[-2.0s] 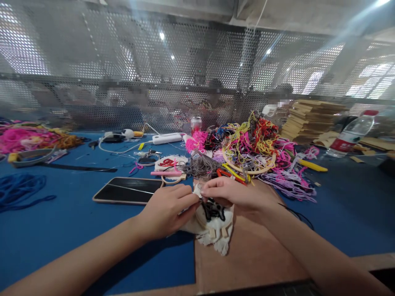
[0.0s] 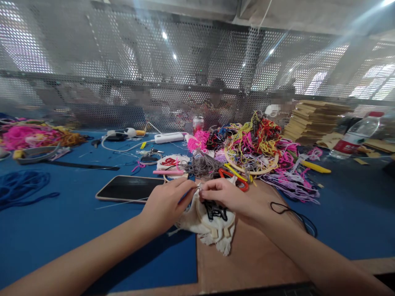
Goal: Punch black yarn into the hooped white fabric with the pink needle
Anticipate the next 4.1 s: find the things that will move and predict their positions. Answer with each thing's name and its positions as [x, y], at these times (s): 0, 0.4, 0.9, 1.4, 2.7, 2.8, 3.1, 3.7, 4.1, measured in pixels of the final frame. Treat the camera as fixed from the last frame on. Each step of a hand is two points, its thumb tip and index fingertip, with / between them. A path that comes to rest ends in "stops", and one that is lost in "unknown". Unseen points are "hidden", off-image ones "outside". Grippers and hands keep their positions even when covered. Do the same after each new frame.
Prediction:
thin wire threader: [123, 203] [133, 194] [134, 200] [135, 189] [135, 202] hidden hidden hidden hidden
black yarn strand: [295, 215] [297, 215] [294, 215] [295, 215] [302, 218] [305, 218] [336, 239] [337, 248] [326, 246]
left hand: [194, 191]/[196, 191] [198, 197]/[198, 198] [194, 190]/[196, 190] [196, 198]/[195, 202] [196, 188]/[203, 190] [196, 173]/[199, 178] [188, 82]/[198, 91] [160, 103]/[159, 108] [149, 115]/[147, 118]
right hand: [199, 195]/[202, 201] [201, 187]/[207, 193] [198, 196]/[200, 202] [203, 192]/[202, 196] [198, 198]/[200, 206] [203, 189]/[202, 198] [209, 179]/[205, 187] [188, 193]/[178, 181] [189, 190]/[184, 192]

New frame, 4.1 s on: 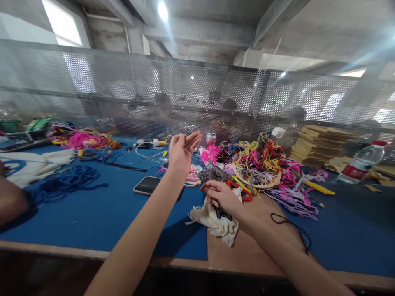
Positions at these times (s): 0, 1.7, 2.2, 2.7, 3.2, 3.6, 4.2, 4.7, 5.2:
hooped white fabric with black cat design: [220, 217] [229, 208] stops
pink punch needle: hidden [197, 179] [174, 159] [176, 163] [171, 157] [172, 157] [190, 158] [209, 173] [208, 179]
black yarn strand: [294, 226] [305, 230] [305, 230] [305, 230] [305, 230] [305, 230] [302, 228] [297, 223] [299, 224]
left hand: [184, 135]/[184, 137] [193, 182]/[192, 183] [171, 145]/[176, 148] [174, 153]/[173, 148] [163, 148]/[167, 145] [166, 148]/[171, 145] [186, 153]/[190, 154] [208, 171]/[214, 172] [211, 172]/[209, 189]
right hand: [205, 190]/[201, 192] [238, 170]/[233, 171] [237, 171]/[233, 173] [232, 176]/[229, 179] [227, 184]/[223, 184] [227, 184]/[223, 185] [226, 183]/[222, 184] [218, 186]/[219, 190] [224, 174]/[215, 174]

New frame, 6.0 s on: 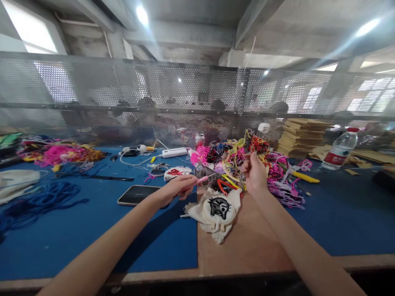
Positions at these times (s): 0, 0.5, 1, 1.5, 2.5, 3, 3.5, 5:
pink punch needle: [199, 181] [198, 179] [197, 178] [197, 178] [142, 152] [145, 141] [135, 143] [198, 178]
black yarn strand: [273, 216] [264, 213] [266, 213] [267, 212] [265, 213] hidden hidden [290, 222]
left hand: [199, 179]/[197, 187] [196, 177]/[196, 184] [197, 179]/[196, 182] [197, 180]/[192, 186] [144, 153]/[150, 158] [142, 145]/[143, 151] [133, 145]/[136, 155] [195, 183]/[189, 186]
right hand: [254, 150]/[246, 157] [265, 148]/[255, 156] [280, 145]/[270, 153] [291, 146]/[276, 152] [241, 158]/[241, 147] [235, 166]/[228, 165] [228, 174]/[225, 170] [215, 170]/[210, 176]

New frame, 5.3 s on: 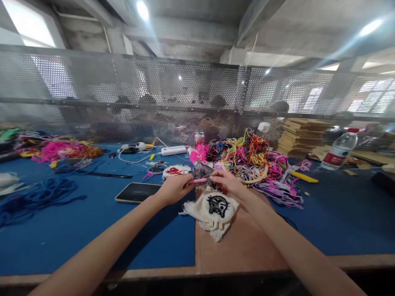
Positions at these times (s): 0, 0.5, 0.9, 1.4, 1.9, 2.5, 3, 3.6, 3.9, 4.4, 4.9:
pink punch needle: [199, 181] [197, 179] [189, 165] [172, 162] [196, 169] [189, 162] [174, 170] [190, 170] [191, 176] [192, 180] [201, 198]
black yarn strand: [289, 221] [290, 222] [290, 222] [289, 222] [289, 222] [288, 222] [287, 221] [284, 220] [283, 220] [279, 215] [268, 208]
left hand: [195, 184]/[189, 187] [193, 182]/[187, 186] [190, 171]/[182, 177] [178, 164]/[176, 170] [193, 177]/[193, 176] [189, 173]/[187, 173] [177, 169]/[183, 171] [188, 173]/[191, 174] [195, 177]/[187, 181] [192, 185]/[198, 179] [200, 200]/[200, 201]
right hand: [210, 178]/[212, 178] [225, 164]/[227, 166] unknown

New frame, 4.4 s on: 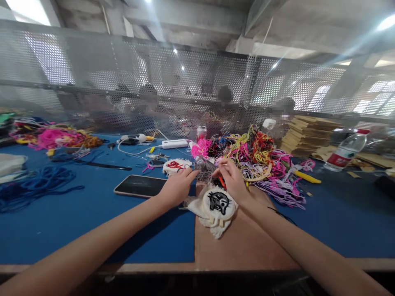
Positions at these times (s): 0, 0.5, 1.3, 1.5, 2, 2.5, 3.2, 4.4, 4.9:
pink punch needle: [193, 175] [201, 194] [201, 195] [201, 195] [202, 194] [201, 194] [202, 191] stops
thin wire threader: hidden [283, 144] [282, 150] [282, 148] [282, 148] [283, 155] [285, 167] [288, 172] [285, 175]
black yarn strand: [284, 216] [273, 208] [269, 209] stops
left hand: [193, 181]/[199, 175] [201, 196]/[200, 197] [201, 197]/[201, 197] [202, 197]/[201, 197] [202, 197]/[201, 197] [202, 197]/[201, 197] [202, 194]/[201, 194] stops
right hand: [221, 165]/[219, 166] [224, 175]/[220, 175] [217, 183]/[213, 184] [216, 185]/[211, 185] [217, 184]/[212, 184] [216, 186]/[212, 185] [217, 186]/[212, 185] [216, 188]/[210, 187] [224, 185]/[218, 184]

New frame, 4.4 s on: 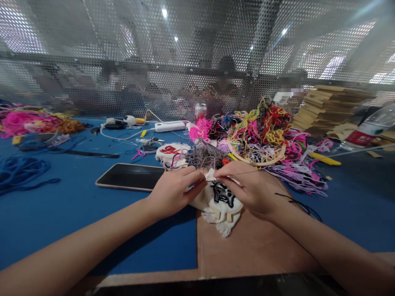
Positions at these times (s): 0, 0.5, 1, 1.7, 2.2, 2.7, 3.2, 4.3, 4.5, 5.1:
thin wire threader: [343, 154] [342, 158] [338, 146] [330, 135] [331, 139] [330, 139] [330, 143] [331, 149] [329, 152] hidden
left hand: [205, 184]/[203, 183] [204, 184]/[202, 183] [205, 185]/[203, 184] [204, 185]/[202, 184] [204, 185]/[202, 184] [204, 185]/[202, 184] [204, 185]/[202, 184] [205, 184]/[202, 183] [204, 183]/[202, 182] [200, 177]/[201, 179]
right hand: [222, 178]/[214, 177] [233, 174]/[225, 173] [221, 180]/[213, 178] [225, 174]/[217, 173] [221, 178]/[213, 177] [231, 170]/[224, 168] [218, 181]/[210, 180] [217, 183]/[208, 183] [225, 175]/[217, 174] [223, 167]/[222, 173]

